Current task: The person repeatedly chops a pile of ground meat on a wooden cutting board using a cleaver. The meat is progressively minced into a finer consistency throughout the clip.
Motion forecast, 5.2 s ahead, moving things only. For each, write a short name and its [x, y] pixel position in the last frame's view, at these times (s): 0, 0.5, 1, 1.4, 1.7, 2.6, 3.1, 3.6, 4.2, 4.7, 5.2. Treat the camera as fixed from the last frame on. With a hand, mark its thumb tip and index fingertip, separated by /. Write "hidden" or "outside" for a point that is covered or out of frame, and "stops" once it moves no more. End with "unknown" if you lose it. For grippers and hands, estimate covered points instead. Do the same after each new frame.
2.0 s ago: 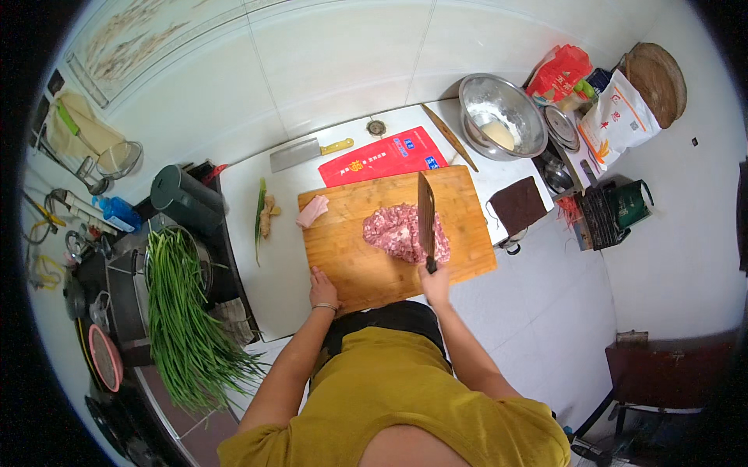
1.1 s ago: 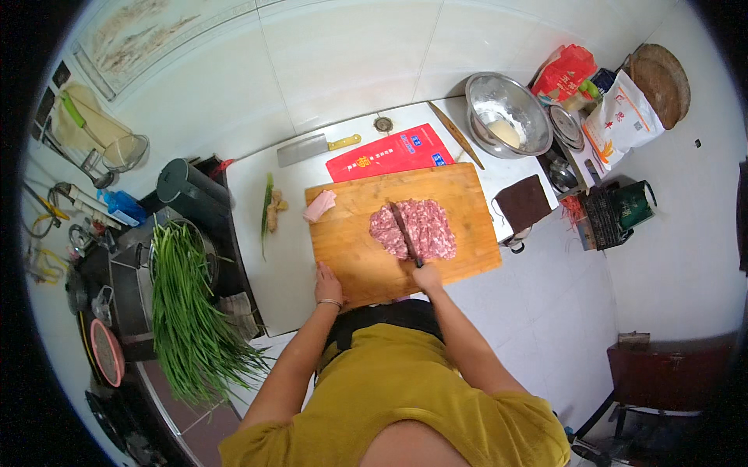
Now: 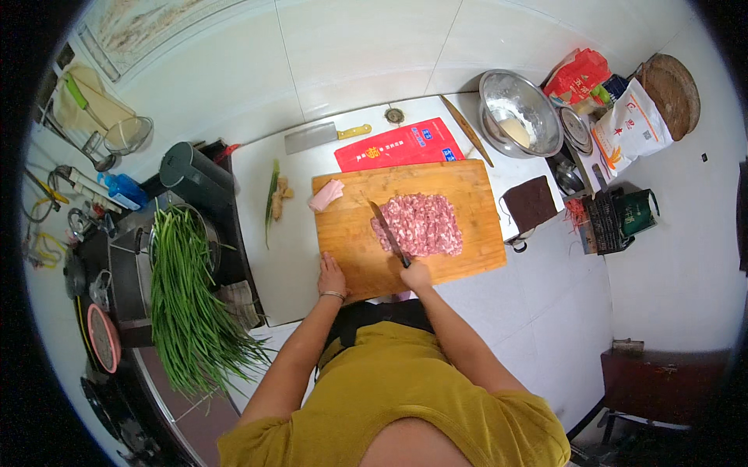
black-handled cleaver: [389, 235] [384, 217] [400, 217] [407, 212] [415, 211] [401, 232] [403, 225] [431, 209] [414, 219] [435, 200] [412, 229]
right hand: [404, 264]/[410, 267] [398, 258]/[406, 259] [402, 258]/[411, 260] [407, 256]/[412, 259] [415, 253]/[420, 260] [413, 260]/[419, 266] [415, 257]/[423, 261] [425, 252]/[430, 257] [425, 251]/[434, 256] [433, 245]/[438, 251] [422, 254]/[431, 258]

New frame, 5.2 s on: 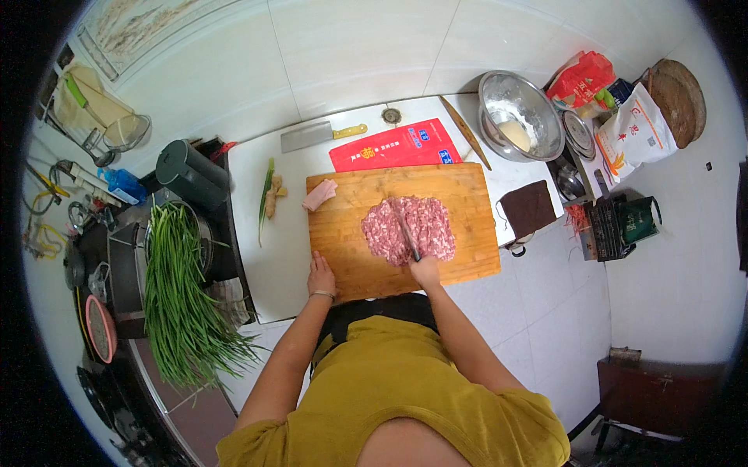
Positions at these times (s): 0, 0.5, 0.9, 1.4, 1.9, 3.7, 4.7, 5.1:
black-handled cleaver: [404, 231] [399, 221] [413, 216] [438, 209] [434, 233] [447, 219] [423, 203] [417, 205]
right hand: [414, 257]/[423, 262] [410, 253]/[420, 255] [422, 254]/[428, 256] [434, 252]/[436, 259] [436, 263]/[438, 271] [436, 261]/[438, 268] [430, 244]/[435, 251] [422, 249]/[429, 258]

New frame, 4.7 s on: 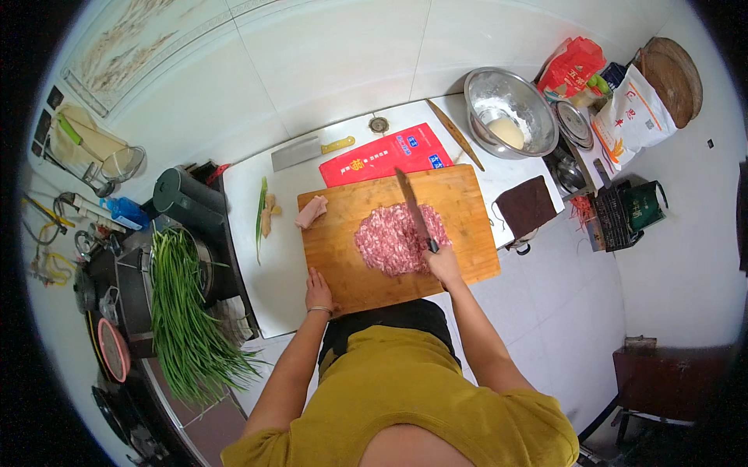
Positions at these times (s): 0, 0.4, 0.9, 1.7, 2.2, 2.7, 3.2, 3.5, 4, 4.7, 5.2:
black-handled cleaver: [416, 211] [409, 214] [407, 227] [456, 238] [452, 275] [442, 250] [401, 238] [417, 214] [451, 210] [425, 220] [436, 225]
right hand: [425, 252]/[431, 259] [416, 258]/[425, 266] [406, 263]/[413, 269] [449, 269]/[447, 281] [457, 295]/[440, 308] [432, 263]/[424, 281] [392, 272]/[403, 274] [415, 255]/[423, 255] [443, 254]/[448, 258] [431, 260]/[437, 266] [425, 264]/[427, 267]

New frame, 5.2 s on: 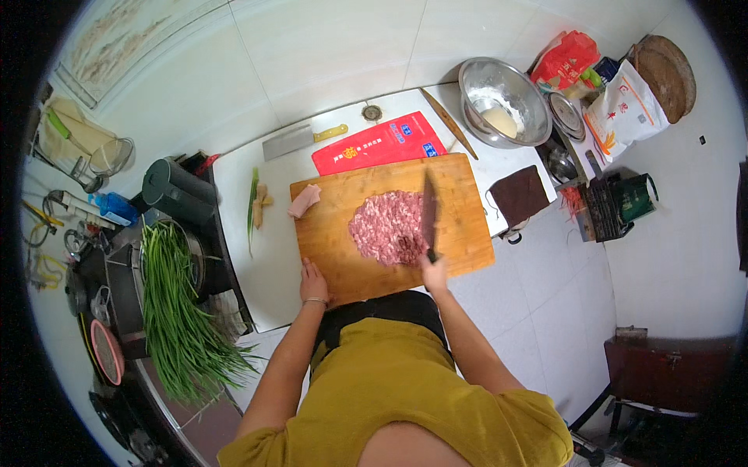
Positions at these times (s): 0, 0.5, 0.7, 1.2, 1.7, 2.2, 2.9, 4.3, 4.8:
black-handled cleaver: [429, 214] [402, 225] [417, 209] [416, 225] [427, 209] [465, 193] [453, 189] [425, 215] [441, 189]
right hand: [419, 253]/[422, 255] [412, 256]/[418, 259] [414, 251]/[419, 254] [419, 256]/[423, 266] [436, 243]/[441, 250] [453, 231]/[457, 240] [453, 229]/[457, 238] [431, 243]/[437, 251] [444, 232]/[449, 241]

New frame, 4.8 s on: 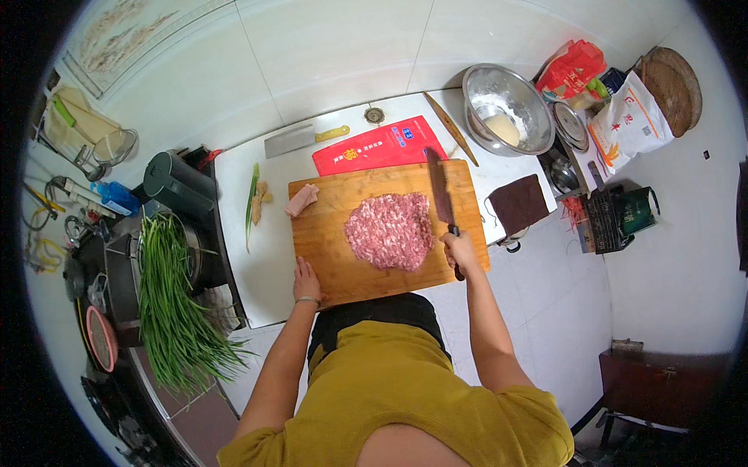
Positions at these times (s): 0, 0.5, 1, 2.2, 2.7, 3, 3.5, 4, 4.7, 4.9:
black-handled cleaver: [442, 195] [447, 207] [418, 230] [409, 225] [415, 200] [396, 219] [404, 202] [392, 239] [415, 204] [407, 224]
right hand: [442, 238]/[446, 248] [432, 247]/[434, 254] [419, 261]/[423, 270] [412, 258]/[415, 267] [418, 248]/[420, 256] [406, 254]/[410, 261] [406, 252]/[409, 259] [394, 265]/[401, 260] [409, 246]/[415, 253] [414, 252]/[421, 260]

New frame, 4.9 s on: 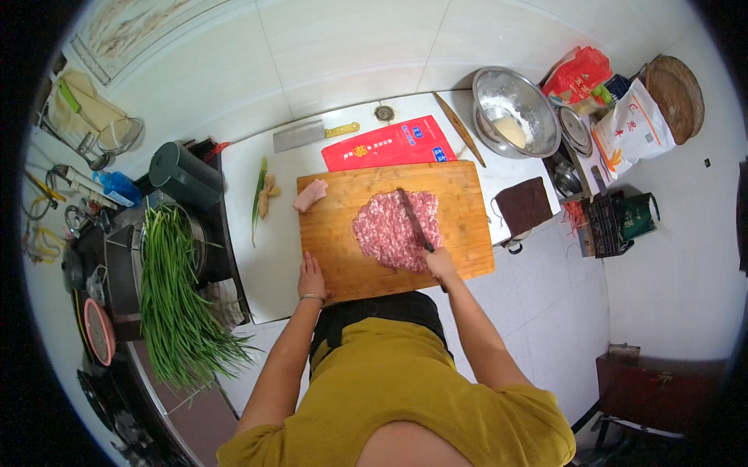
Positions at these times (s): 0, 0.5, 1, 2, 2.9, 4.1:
black-handled cleaver: [415, 222] [449, 208] [455, 214] [439, 192] [411, 224] [417, 223]
right hand: [422, 250]/[428, 258] [446, 250]/[452, 261] [447, 241]/[446, 249] [440, 239]/[442, 246] [417, 251]/[417, 253] [423, 247]/[425, 254]

